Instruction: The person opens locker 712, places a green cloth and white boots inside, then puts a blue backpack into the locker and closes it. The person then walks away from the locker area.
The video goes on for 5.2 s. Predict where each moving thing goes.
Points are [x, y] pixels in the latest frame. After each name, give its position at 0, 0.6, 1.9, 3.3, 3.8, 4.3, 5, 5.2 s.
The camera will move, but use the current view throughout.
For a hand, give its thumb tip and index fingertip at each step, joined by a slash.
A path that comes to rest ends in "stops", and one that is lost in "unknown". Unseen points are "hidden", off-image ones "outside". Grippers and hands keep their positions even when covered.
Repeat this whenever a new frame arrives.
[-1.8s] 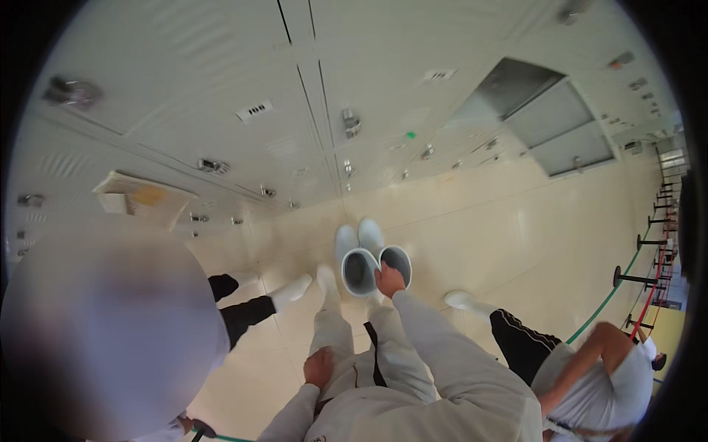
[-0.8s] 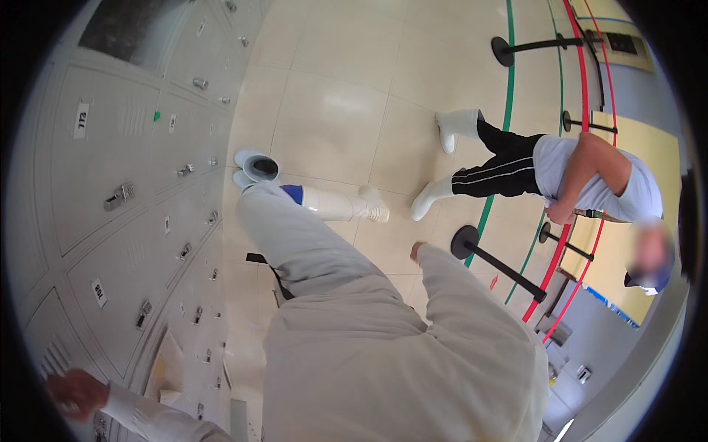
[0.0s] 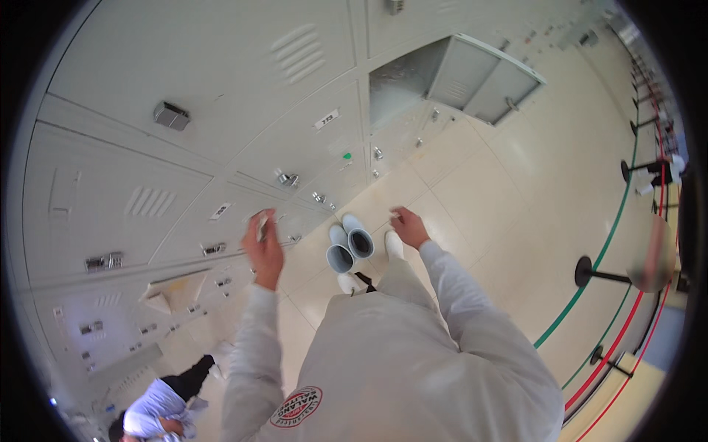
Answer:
silver padlock: [290, 180] [296, 183] [295, 175] [300, 181] [306, 197] [298, 251] [289, 294] [299, 301]
key with white tag: [262, 227] [290, 194] [289, 190] [290, 190] [303, 204] [298, 255] hidden hidden
grey locker door with green sticker: [315, 149] [315, 149] [315, 149] [315, 149] [315, 149] [307, 140] [340, 135] [365, 149]
left hand: [269, 220]/[268, 210] [301, 191]/[302, 187] [297, 186]/[302, 185] [299, 180]/[303, 179] [312, 199]/[301, 191] [304, 249]/[298, 246] [297, 292]/[298, 284] [305, 298]/[309, 291]
right hand: [396, 222]/[396, 215] [306, 183]/[311, 183] [300, 183]/[310, 179] [307, 181]/[310, 171] [304, 186]/[310, 184] [285, 180]/[301, 177] [331, 189]/[339, 203] [387, 224]/[385, 228]

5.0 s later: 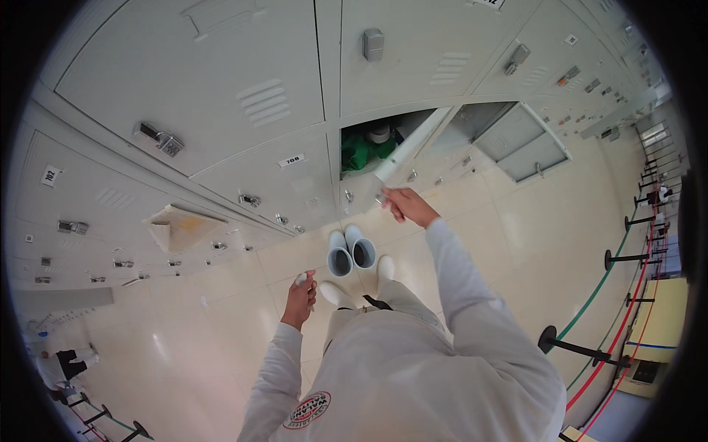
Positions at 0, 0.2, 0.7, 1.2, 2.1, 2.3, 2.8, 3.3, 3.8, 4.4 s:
silver padlock: [301, 280] [309, 290] [317, 272] [323, 271] hidden hidden hidden hidden [321, 320] hidden
key with white tag: hidden hidden hidden hidden hidden [385, 229] [405, 257] hidden hidden [271, 346]
grey locker door with green sticker: [412, 149] [427, 168] [461, 157] stops
green polka-dot bag: [365, 149] [365, 149] [365, 149] [350, 147] [376, 181] [376, 188] [382, 191] [370, 206] [361, 230] [299, 308]
dark blue backpack: [393, 130] [393, 130] [393, 130] [378, 135] [352, 143] [356, 145] [373, 138] stops
left hand: [311, 280]/[313, 273] [317, 288]/[321, 283] [331, 267]/[334, 265] [340, 261]/[333, 260] [418, 221]/[413, 219] [390, 222]/[384, 223] [413, 250]/[407, 253] [378, 277]/[354, 256] [333, 336]/[333, 331] [278, 331]/[276, 323]
right hand: [388, 190]/[387, 206] [422, 236]/[417, 240] [370, 192]/[371, 188] [340, 120]/[347, 110] [355, 116]/[353, 116] [369, 135]/[367, 131] [376, 179]/[373, 168] [376, 215]/[377, 209] [371, 248]/[372, 242] [321, 301]/[324, 295]

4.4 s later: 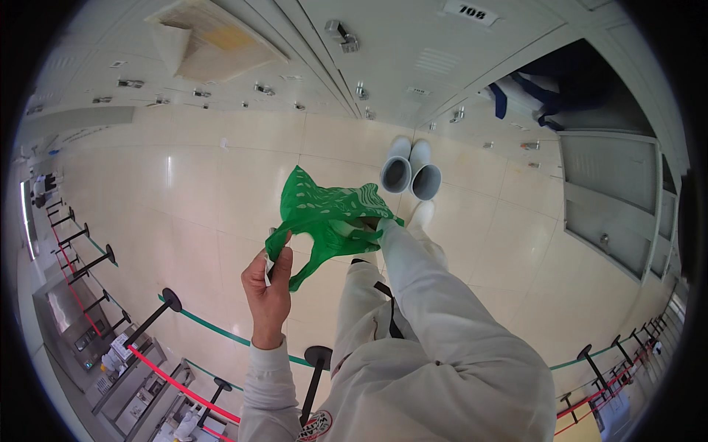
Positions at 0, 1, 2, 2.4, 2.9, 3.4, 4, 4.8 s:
pair of white rubber boots: [410, 170] [405, 205] [363, 196] [336, 227] [332, 171] [310, 196] [325, 215] [403, 249]
silver padlock: hidden hidden [173, 274] [226, 283] [203, 293] [179, 282] hidden hidden
key with white tag: [269, 269] [265, 189] [196, 281] [241, 315] [237, 316] [213, 290] [234, 298] hidden
green polka-dot bag: [330, 215] [287, 169] [198, 212] [205, 252] [167, 239] [197, 239] [211, 253] [370, 174]
left hand: [289, 251]/[292, 237] [272, 183]/[269, 189] [201, 272]/[196, 264] [237, 308]/[238, 304] [223, 302]/[221, 299] [211, 283]/[207, 282] [245, 292]/[248, 285] [303, 225]/[311, 229]
right hand: [356, 212]/[362, 206] [451, 184]/[444, 177] [455, 211]/[436, 198] [396, 226]/[383, 212] [404, 174]/[385, 160] [356, 209]/[346, 204] [368, 235]/[360, 218] [456, 254]/[457, 254]

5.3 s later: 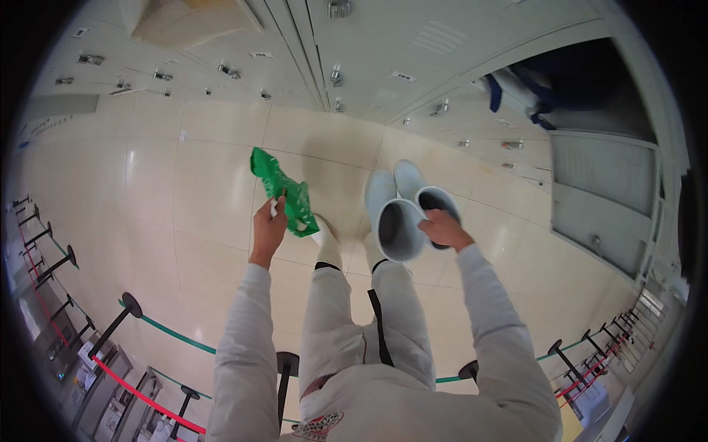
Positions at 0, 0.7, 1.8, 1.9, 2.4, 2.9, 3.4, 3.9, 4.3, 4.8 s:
pair of white rubber boots: [407, 210] [378, 181] [378, 181] [378, 181] [378, 181] [378, 181] [378, 181] [372, 184] [380, 179] [395, 253]
key with white tag: hidden [255, 220] hidden hidden hidden hidden hidden [293, 228] [279, 203] [243, 219]
green polka-dot bag: [284, 193] [276, 175] [300, 200] [297, 197] [322, 200] [332, 193] [334, 184] [315, 200] [308, 190] [289, 173]
cream clog shoe: hidden hidden [390, 237] [389, 231] [371, 216] [366, 212] [373, 203] [360, 210] [382, 194] [530, 203]
cream clog shoe: hidden hidden [422, 256] [415, 253] [396, 246] [418, 220] [402, 188] [394, 187] [400, 196] [411, 214]
left hand: [282, 199]/[287, 199] [265, 205]/[269, 196] [252, 215]/[258, 209] [271, 210]/[277, 208] [374, 227]/[363, 230] [367, 224]/[355, 232] [363, 196]/[349, 202] [300, 223]/[296, 227] [291, 201]/[290, 207] [256, 216]/[260, 203]
right hand: [423, 225]/[426, 224] [304, 192]/[301, 186] [400, 231]/[398, 228] [397, 226]/[397, 226] [383, 223]/[390, 224] [421, 219]/[420, 217] [396, 198]/[411, 192] [377, 203]/[395, 189] [397, 188]/[404, 184] [493, 180]/[477, 174]

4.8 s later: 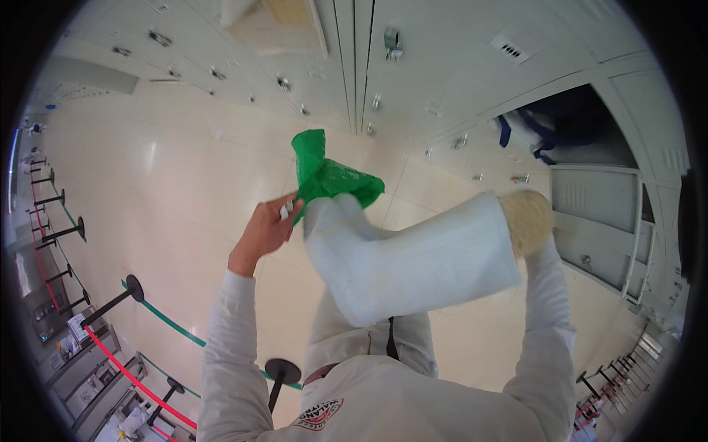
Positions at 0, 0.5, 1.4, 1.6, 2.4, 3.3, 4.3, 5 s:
pair of white rubber boots: [409, 260] [391, 188] [483, 296] [510, 332] [562, 283] [611, 227] [593, 207] [570, 217]
key with white tag: [287, 209] [235, 257] [339, 353] [500, 178] hidden hidden hidden hidden
green polka-dot bag: [332, 177] [303, 125] [535, 183] [561, 221] [564, 203] [608, 166] [595, 153] [559, 140]
cream clog shoe: [527, 221] [513, 203] [455, 362] [482, 393] [532, 345] [603, 250] [587, 202] [597, 223]
cream clog shoe: [426, 230] [442, 254] hidden hidden hidden hidden hidden hidden
dark blue backpack: [559, 127] [559, 127] [559, 127] [559, 127] [539, 121] hidden [579, 120] [579, 120]
left hand: [299, 207]/[302, 198] [243, 261]/[248, 252] [396, 353]/[403, 337] [530, 195]/[520, 204] [521, 48]/[526, 55] [568, 73]/[573, 78] [567, 125]/[560, 132] [504, 158]/[522, 171]
right hand: [497, 202]/[485, 197] [460, 212]/[444, 199] [489, 329]/[496, 312] [510, 358]/[518, 344] [557, 312]/[563, 295] [618, 242]/[613, 243] [600, 212]/[601, 215] [611, 220]/[614, 227]

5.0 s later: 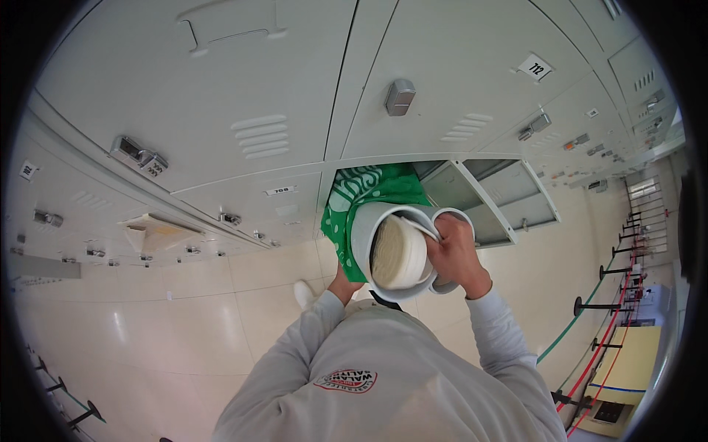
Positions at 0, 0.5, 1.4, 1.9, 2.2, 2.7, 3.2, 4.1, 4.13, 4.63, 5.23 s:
pair of white rubber boots: [404, 245] [407, 237] [388, 236] [376, 255] [361, 256] [366, 251] [346, 309] [303, 360] [301, 360] [280, 326] [275, 291]
green polka-dot bag: [365, 199] [379, 192] [391, 183] [382, 191] [374, 191] [372, 188] [355, 247] [303, 311] [301, 309] [293, 278] [305, 256]
cream clog shoe: [398, 254] [403, 296] [354, 297] [341, 313] [318, 310] [326, 293] [307, 320] [272, 380] [270, 378] [249, 339] [228, 295]
cream clog shoe: hidden hidden hidden hidden [377, 273] [394, 277] [364, 336] [323, 369] [321, 368] [301, 336] [280, 311]
dark blue backpack: [366, 177] [366, 177] [366, 177] [366, 177] [366, 177] [366, 177] [366, 177] [358, 178] [360, 177] [390, 179] [386, 174]
left hand: [345, 233]/[368, 226] [342, 217]/[351, 223] [413, 326]/[392, 305] [389, 282]/[372, 270] [378, 275]/[358, 271] [385, 273]/[363, 263] [350, 325]/[341, 323] [304, 366]/[298, 368] [302, 365]/[297, 367] [283, 331]/[276, 335] [267, 297]/[260, 298]
right hand: [421, 234]/[431, 234] [420, 263]/[424, 245] [379, 270]/[393, 237] [391, 314]/[381, 283] [401, 195]/[416, 170] [415, 266]/[419, 234] [397, 333]/[393, 303] [367, 165]/[371, 153] [373, 176]/[376, 166] [349, 166]/[362, 144] [359, 155]/[364, 138]

